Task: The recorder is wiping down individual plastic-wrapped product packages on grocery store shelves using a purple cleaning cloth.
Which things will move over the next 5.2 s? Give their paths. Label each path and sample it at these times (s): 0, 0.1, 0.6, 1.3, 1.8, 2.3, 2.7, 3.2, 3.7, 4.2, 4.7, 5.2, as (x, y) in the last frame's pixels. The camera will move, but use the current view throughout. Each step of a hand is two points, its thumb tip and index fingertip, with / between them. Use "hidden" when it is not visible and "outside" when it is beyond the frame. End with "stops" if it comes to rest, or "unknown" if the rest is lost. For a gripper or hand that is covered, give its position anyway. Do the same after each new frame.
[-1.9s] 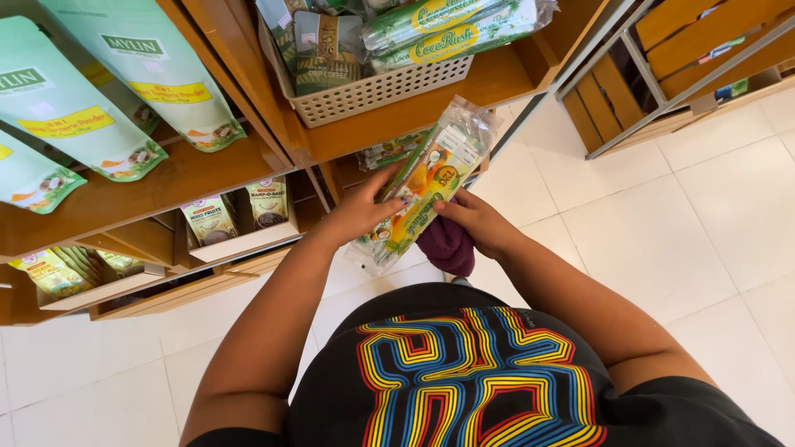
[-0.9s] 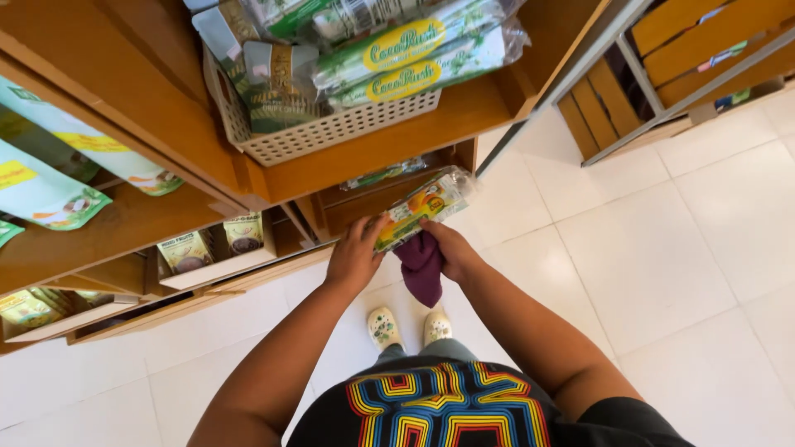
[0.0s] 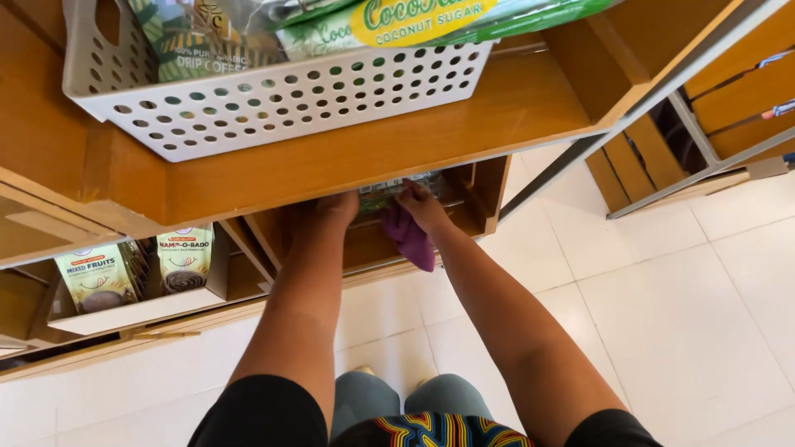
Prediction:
purple cleaning cloth: (409, 235) (407, 237) (401, 303) (431, 296) (433, 257) (441, 336) (547, 413) outside (717, 115) (304, 234) (285, 294) (481, 315)
plastic-wrapped CocoRush sugar pack: (391, 192) (396, 190) (337, 264) (337, 264) (337, 264) hidden hidden hidden hidden hidden hidden hidden
plastic-wrapped CocoRush sugar pack: outside outside outside outside outside (582, 171) (572, 253) (365, 86) (370, 180) (389, 155) (396, 164) (379, 94)
left hand: (355, 174)/(346, 162) (363, 178)/(353, 165) (389, 270)/(385, 247) (305, 112)/outside (319, 70)/(296, 19) (227, 339)/(156, 331) (208, 343)/(292, 258) (238, 326)/(242, 256) (274, 315)/(277, 259) (290, 327)/(290, 271) (302, 324)/(297, 270) (287, 360)/(223, 269)
right hand: (398, 199)/(402, 182) (394, 204)/(396, 192) (396, 267)/(393, 255) (464, 228)/(452, 178) (461, 199)/(439, 169) (551, 247)/(439, 180) (548, 256)/(458, 148) outside unknown

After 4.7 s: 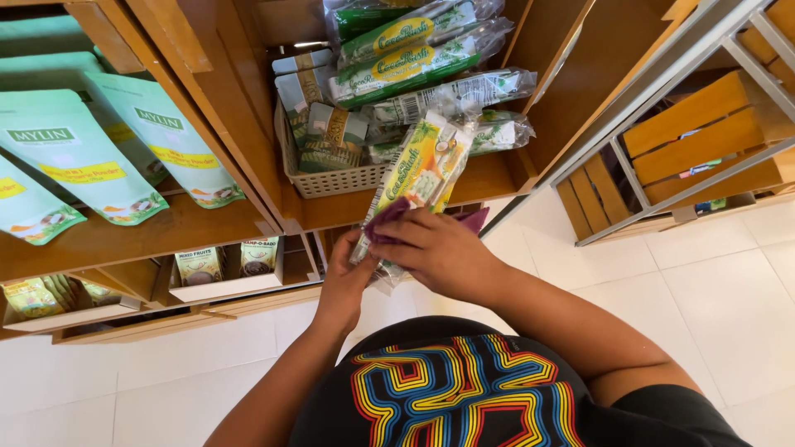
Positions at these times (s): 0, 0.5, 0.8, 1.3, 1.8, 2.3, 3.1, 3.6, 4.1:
purple cleaning cloth: (393, 219) (452, 240) (446, 256) (467, 255) (472, 242) (424, 232) (404, 207) (417, 164) (444, 99)
plastic-wrapped CocoRush sugar pack: (419, 184) (423, 164) (439, 176) (452, 180) (428, 186) (429, 167) (435, 163) (432, 177) (431, 186)
left hand: (375, 253)/(369, 232) (383, 250)/(363, 217) (404, 260)/(401, 228) (395, 247)/(378, 205) (395, 249)/(392, 224) (400, 261)/(384, 223) (414, 265)/(400, 228) stops
right hand: (410, 255)/(378, 239) (456, 214)/(447, 181) (448, 214)/(429, 187) (461, 202)/(443, 198) (484, 196)/(475, 180) (435, 256)/(429, 226) (423, 242)/(408, 220) (422, 207)/(409, 167) (443, 132)/(436, 103)

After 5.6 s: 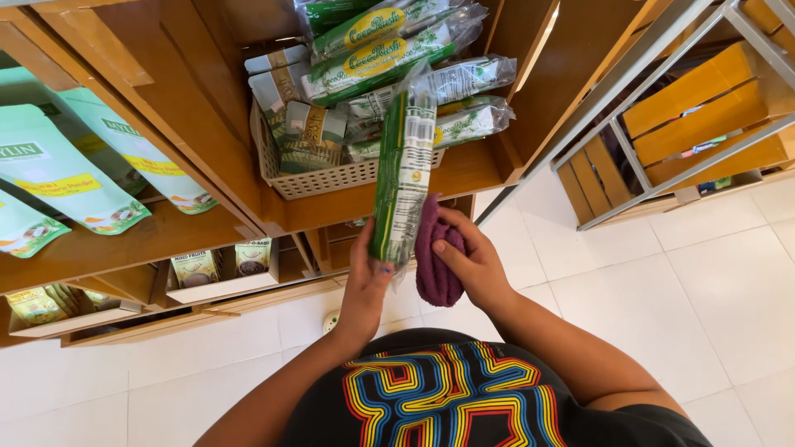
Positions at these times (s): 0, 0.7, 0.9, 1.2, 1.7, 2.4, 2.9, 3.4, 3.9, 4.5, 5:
purple cleaning cloth: (436, 258) (430, 145) (380, 203) (384, 184) (356, 253) (429, 190) (442, 183) (373, 235) (366, 226) (474, 171) (422, 243)
plastic-wrapped CocoRush sugar pack: (405, 171) (407, 187) (407, 180) (406, 186) (412, 183) (392, 178) (386, 186) (425, 191) (424, 190) (395, 189) (392, 184)
left hand: (385, 263)/(371, 220) (342, 235)/(390, 234) (338, 235)/(388, 236) (340, 235)/(388, 235) (340, 237)/(385, 232) (324, 238)/(351, 225) (322, 243)/(339, 230) (354, 247)/(357, 228) (351, 247)/(354, 229) (331, 243)/(337, 222) (301, 243)/(317, 218)
right hand: (439, 244)/(434, 212) (439, 178)/(424, 151) (401, 235)/(378, 213) (410, 204)/(386, 188) (399, 264)/(368, 248) (430, 207)/(426, 182) (450, 194)/(443, 165) (402, 261)/(382, 233) (402, 252)/(384, 219) (483, 187)/(481, 156) (426, 246)/(417, 224)

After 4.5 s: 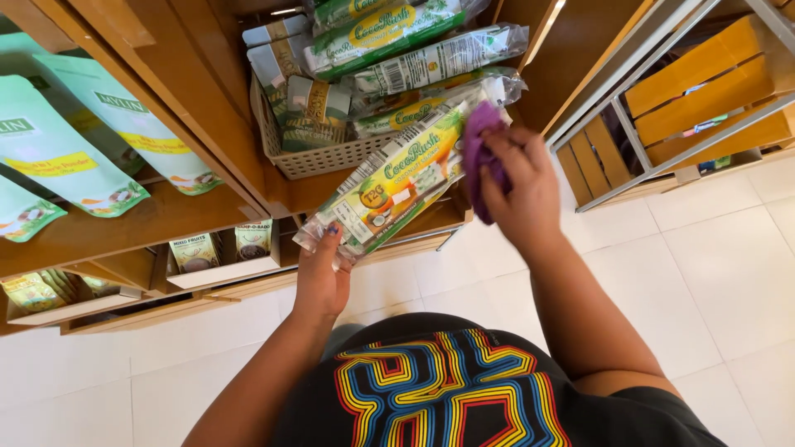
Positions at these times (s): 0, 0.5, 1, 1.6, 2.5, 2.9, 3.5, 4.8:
purple cleaning cloth: (481, 155) (427, 228) (436, 278) (453, 271) (394, 211) (494, 116) (424, 155) (490, 193)
plastic-wrapped CocoRush sugar pack: (400, 174) (397, 169) (429, 203) (457, 182) (435, 165) (420, 188) (391, 174) (417, 196)
left hand: (336, 228)/(341, 207) (306, 227)/(321, 203) (334, 253)/(300, 206) (402, 280)/(394, 226) (384, 276)/(375, 229) (371, 270)/(375, 227) (334, 260)/(359, 228) (332, 248)/(359, 226)
right hand: (489, 172)/(488, 140) (431, 231)/(422, 208) (458, 201)/(429, 196) (468, 214)/(448, 201) (439, 238)/(412, 221) (479, 186)/(455, 162) (436, 212)/(412, 185) (502, 153)/(496, 118)

